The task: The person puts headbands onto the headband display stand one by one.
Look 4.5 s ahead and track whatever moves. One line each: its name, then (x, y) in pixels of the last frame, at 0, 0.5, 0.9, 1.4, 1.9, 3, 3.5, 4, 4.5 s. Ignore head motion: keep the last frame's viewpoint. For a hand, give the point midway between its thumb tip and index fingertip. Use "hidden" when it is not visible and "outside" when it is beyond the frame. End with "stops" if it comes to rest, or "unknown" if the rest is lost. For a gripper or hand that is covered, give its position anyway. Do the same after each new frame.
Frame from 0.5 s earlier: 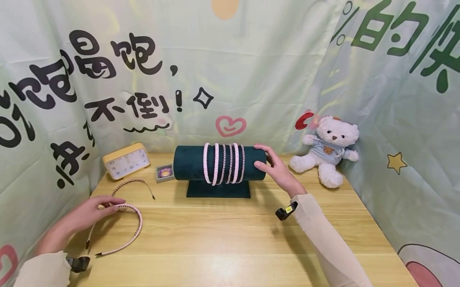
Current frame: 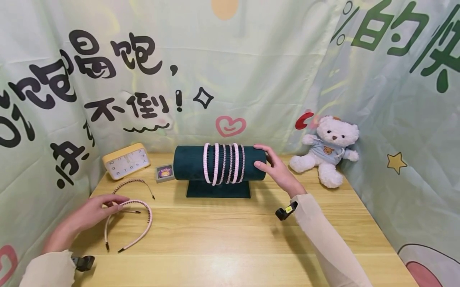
light pink braided headband: (132, 202) (133, 193) (131, 192) (131, 197) (128, 198) (125, 203) (125, 206) (126, 203) (130, 191)
left hand: (128, 206) (129, 202) (131, 200) (134, 201) (132, 202) (132, 204) (134, 202) (134, 198) (137, 181)

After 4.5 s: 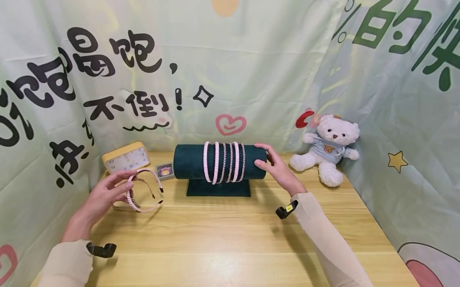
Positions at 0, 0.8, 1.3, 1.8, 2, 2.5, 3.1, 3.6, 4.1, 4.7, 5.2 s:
light pink braided headband: (129, 190) (142, 169) (158, 164) (166, 162) (169, 162) (173, 162) (176, 163) (177, 163) (177, 163) (180, 163) (187, 163)
left hand: (137, 180) (148, 156) (163, 149) (170, 146) (173, 146) (178, 146) (182, 145) (182, 144) (183, 151) (184, 153) (191, 153)

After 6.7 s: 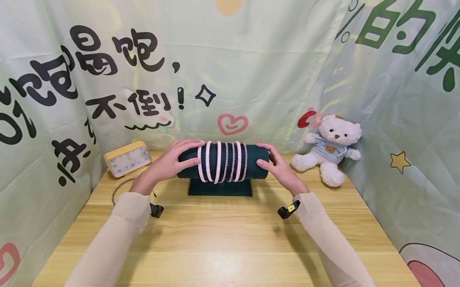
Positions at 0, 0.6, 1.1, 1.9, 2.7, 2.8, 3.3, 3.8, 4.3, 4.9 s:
left hand: (206, 152) (204, 151) (192, 151) (141, 162) (124, 186) (124, 187) (124, 189) (124, 189) (119, 188) (118, 192)

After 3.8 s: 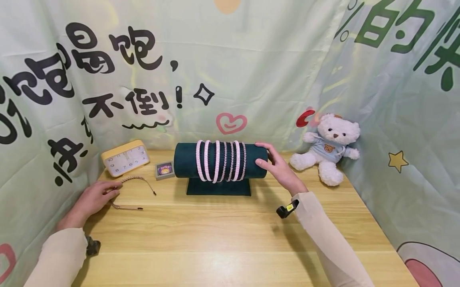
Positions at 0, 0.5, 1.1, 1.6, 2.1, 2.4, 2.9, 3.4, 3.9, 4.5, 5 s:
thin brown braided headband: (116, 187) (114, 186) (111, 190) (109, 193) (108, 195) (108, 195) (106, 195) (108, 192) (114, 188) (123, 178) (135, 169)
left hand: (122, 189) (116, 187) (115, 191) (117, 189) (116, 192) (117, 191) (115, 188) (116, 181) (120, 177) (129, 167) (140, 158)

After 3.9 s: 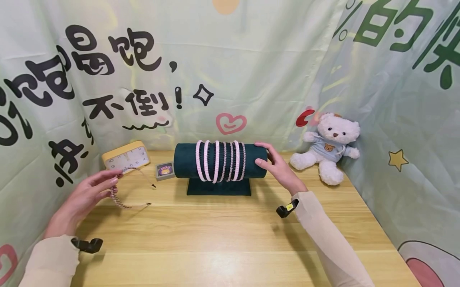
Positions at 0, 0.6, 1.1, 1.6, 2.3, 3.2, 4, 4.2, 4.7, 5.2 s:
thin brown braided headband: (114, 188) (122, 178) (134, 170) (147, 161) (163, 158) (173, 161) (175, 162) (175, 162) (176, 162) (184, 162)
left hand: (121, 178) (129, 167) (140, 158) (153, 152) (169, 148) (177, 147) (181, 147) (182, 147) (182, 151) (190, 151)

